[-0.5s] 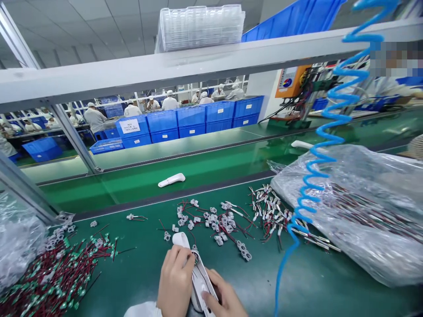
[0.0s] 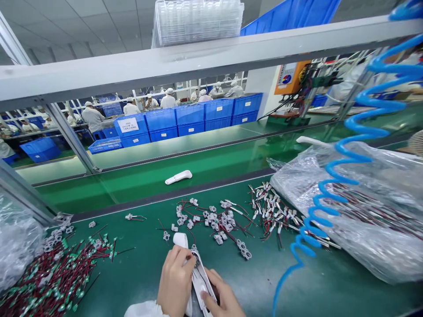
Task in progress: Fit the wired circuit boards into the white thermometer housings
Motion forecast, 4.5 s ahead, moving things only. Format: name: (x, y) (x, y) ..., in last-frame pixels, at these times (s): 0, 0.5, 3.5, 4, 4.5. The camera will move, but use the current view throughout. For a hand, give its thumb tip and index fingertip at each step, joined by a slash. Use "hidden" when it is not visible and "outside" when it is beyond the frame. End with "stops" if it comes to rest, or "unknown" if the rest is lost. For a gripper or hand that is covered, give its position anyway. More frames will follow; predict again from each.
white thermometer housing with wiring: (202, 284) (203, 281) (176, 175) stops
white thermometer housing shell: (178, 177) (178, 177) hidden (220, 273) (220, 273)
left hand: (187, 258)/(198, 263) (191, 258)/(198, 266) (153, 169)/(151, 168) (175, 212)/(176, 211) (167, 244)/(175, 237)

